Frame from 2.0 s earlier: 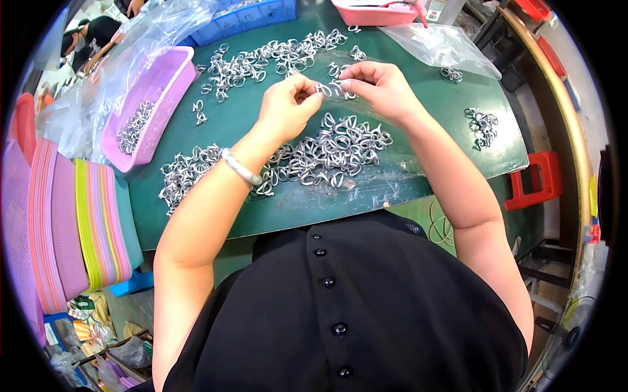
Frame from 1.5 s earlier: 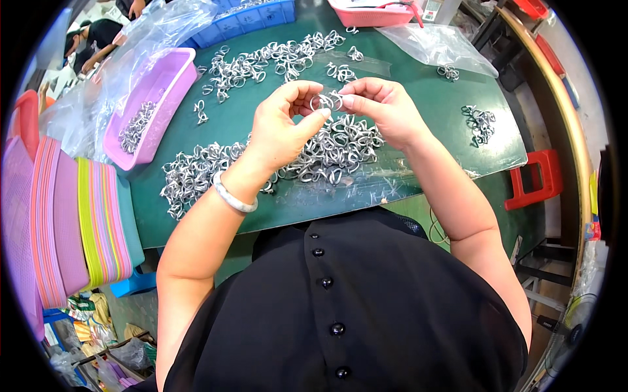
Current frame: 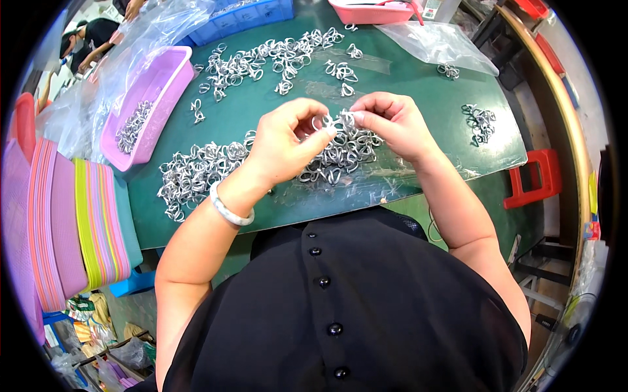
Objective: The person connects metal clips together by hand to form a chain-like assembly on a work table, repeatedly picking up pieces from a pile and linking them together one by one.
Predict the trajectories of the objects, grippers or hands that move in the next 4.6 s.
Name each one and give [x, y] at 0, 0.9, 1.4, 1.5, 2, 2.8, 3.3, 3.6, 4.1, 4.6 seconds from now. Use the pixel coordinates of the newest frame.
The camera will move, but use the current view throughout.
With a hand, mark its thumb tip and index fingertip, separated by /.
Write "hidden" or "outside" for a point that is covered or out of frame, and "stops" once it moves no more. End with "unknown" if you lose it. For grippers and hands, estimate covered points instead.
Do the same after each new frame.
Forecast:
silver metal ring clip: hidden hidden [325, 68] [328, 74] [303, 96] [290, 124] [293, 120] [295, 127] [286, 123] [288, 128]
silver metal ring clip: hidden hidden hidden hidden [319, 102] [307, 126] [310, 122] [310, 130] [307, 125] [304, 129]
left hand: [329, 136]/[326, 118] [329, 73]/[325, 70] [328, 68]/[329, 79] [329, 74]/[331, 86] [307, 110]/[313, 106] [293, 145]/[287, 142] [298, 134]/[297, 127] [302, 143]/[299, 137] [288, 137]/[288, 131] [293, 146]/[290, 135]
right hand: [357, 116]/[352, 113] [365, 91]/[360, 88] [358, 90]/[359, 84] [353, 96]/[353, 91] [331, 111]/[330, 90] [321, 131]/[325, 126] [321, 128]/[321, 129] [327, 131]/[323, 116] [321, 128]/[313, 99] [320, 137]/[320, 130]

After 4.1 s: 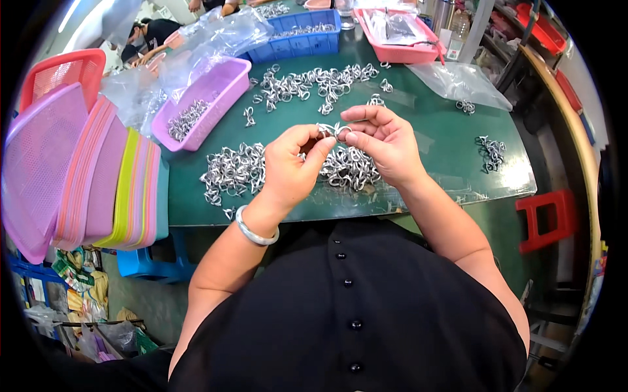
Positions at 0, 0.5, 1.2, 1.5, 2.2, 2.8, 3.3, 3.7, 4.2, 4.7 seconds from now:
silver metal ring clip: [327, 130] [328, 134] [327, 137] [326, 136] [330, 142] [329, 143] hidden hidden hidden hidden
silver metal ring clip: [342, 132] [340, 135] [338, 139] [338, 139] [342, 141] [336, 148] hidden hidden hidden hidden
left hand: [327, 141]/[327, 136] [330, 149]/[329, 139] [331, 151]/[329, 140] [327, 151]/[327, 143] [333, 149]/[333, 155] [331, 149]/[334, 157] [325, 131]/[320, 129] [366, 106]/[369, 99] [353, 102]/[357, 104] [358, 105]/[362, 111]
right hand: [353, 135]/[349, 114] [352, 143]/[352, 136] [350, 148]/[352, 140] [349, 144]/[349, 140] [347, 140]/[347, 133] [341, 152]/[341, 147] [391, 110]/[386, 99] [388, 111]/[388, 107] [392, 107]/[390, 107] [391, 111]/[390, 114]

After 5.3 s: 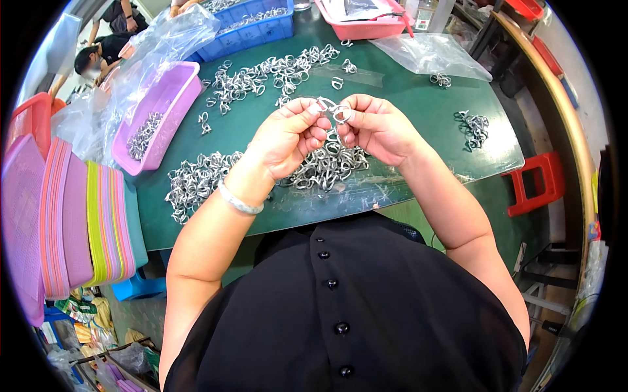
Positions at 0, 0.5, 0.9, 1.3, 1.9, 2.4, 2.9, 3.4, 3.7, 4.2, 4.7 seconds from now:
silver metal ring clip: [326, 104] [324, 109] [322, 116] [320, 119] [314, 124] [308, 122] [310, 135] [311, 142] [314, 144] [317, 135] [317, 132]
silver metal ring clip: [341, 113] [340, 118] [341, 120] [342, 121] [339, 126] [341, 129] [334, 135] [330, 139] [328, 140] [336, 134] [339, 130]
left hand: [315, 104]/[320, 108] [313, 110]/[318, 113] [310, 116]/[315, 119] [314, 126]/[312, 123] [319, 137]/[295, 87] [302, 119]/[307, 109] [301, 124]/[312, 133] [304, 127]/[312, 138] [304, 125]/[317, 132] [318, 139]/[315, 128] [316, 139]/[309, 133]
right hand: [349, 109]/[347, 113] [347, 115]/[343, 117] [346, 118]/[342, 121] [345, 119]/[342, 122] [341, 122]/[340, 125] [343, 123]/[341, 126] [338, 131]/[335, 132] [334, 134]/[332, 136] [333, 134]/[332, 137] [339, 131]/[335, 132] [342, 126]/[337, 128]

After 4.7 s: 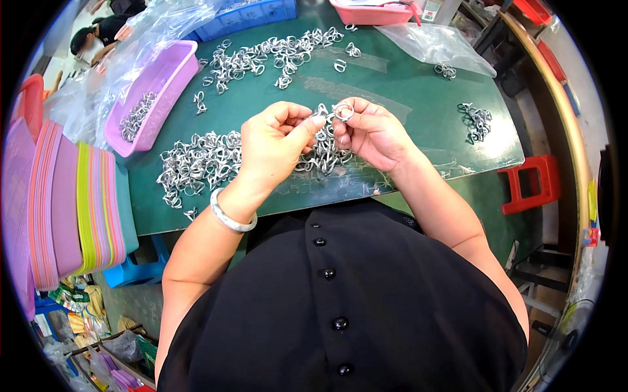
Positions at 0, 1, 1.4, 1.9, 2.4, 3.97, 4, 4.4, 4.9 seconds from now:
silver metal ring clip: hidden hidden [284, 83] [270, 66] [281, 84] hidden hidden hidden hidden
silver metal ring clip: [339, 66] [339, 66] [339, 66] [333, 66] [306, 83] hidden hidden hidden hidden
left hand: [319, 119]/[311, 113] [316, 149]/[313, 136] [283, 92]/[282, 82] [267, 66]/[270, 68] [271, 85]/[279, 86] [272, 130]/[272, 123] [285, 127]/[285, 120] [277, 141]/[269, 133] [279, 158]/[266, 137]
right hand: [346, 108]/[341, 110] [349, 130]/[346, 116] [347, 64]/[347, 56] [340, 75]/[340, 73] [315, 93]/[317, 75] [317, 113]/[305, 99] [333, 108]/[321, 95] [318, 112]/[311, 101] [315, 131]/[294, 111]

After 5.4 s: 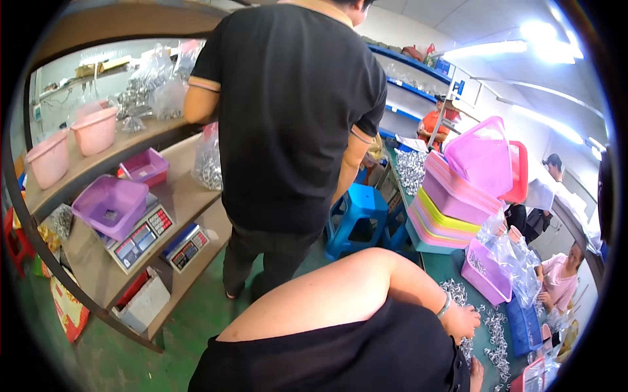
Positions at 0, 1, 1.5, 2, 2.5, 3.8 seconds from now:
silver metal ring clip: hidden hidden hidden [483, 325] [487, 333] [493, 336]
left hand: [454, 345]/[463, 340] [452, 351]/[472, 332] [455, 342]/[471, 333] [482, 326]/[482, 321] [488, 329]/[485, 333] [487, 334]/[492, 334]
right hand: [461, 371]/[475, 358] [456, 374]/[473, 359] [469, 372]/[482, 364] [485, 360]/[488, 358] [491, 355]/[488, 356] [496, 350]/[495, 348]

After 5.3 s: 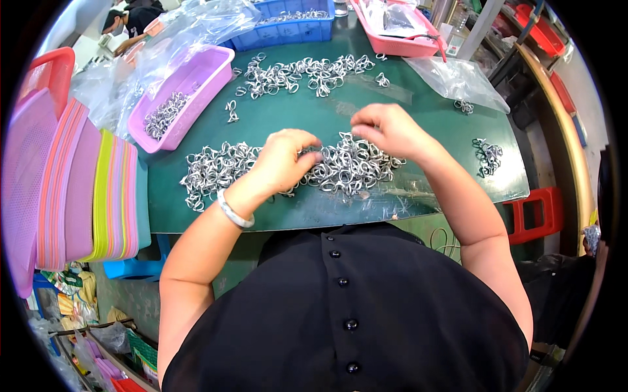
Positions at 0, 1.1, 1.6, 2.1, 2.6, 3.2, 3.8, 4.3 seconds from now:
silver metal ring clip: hidden [303, 96] [317, 92] [329, 96] [323, 109] [323, 118] [326, 123] [333, 123]
silver metal ring clip: hidden [346, 86] [346, 82] [352, 91] [345, 107] [344, 118] [345, 120] [351, 119]
left hand: [316, 155]/[317, 143] [301, 94]/[300, 97] [314, 93]/[316, 83] [324, 100]/[331, 84] [305, 104]/[328, 112] [312, 113]/[330, 129] [315, 119]/[332, 131] [322, 119]/[339, 134]
right hand: [358, 132]/[356, 125] [347, 83]/[347, 86] [353, 77]/[354, 80] [365, 91]/[359, 93] [361, 105]/[356, 109] [357, 118]/[352, 120] [359, 119]/[353, 121] [364, 133]/[367, 127]

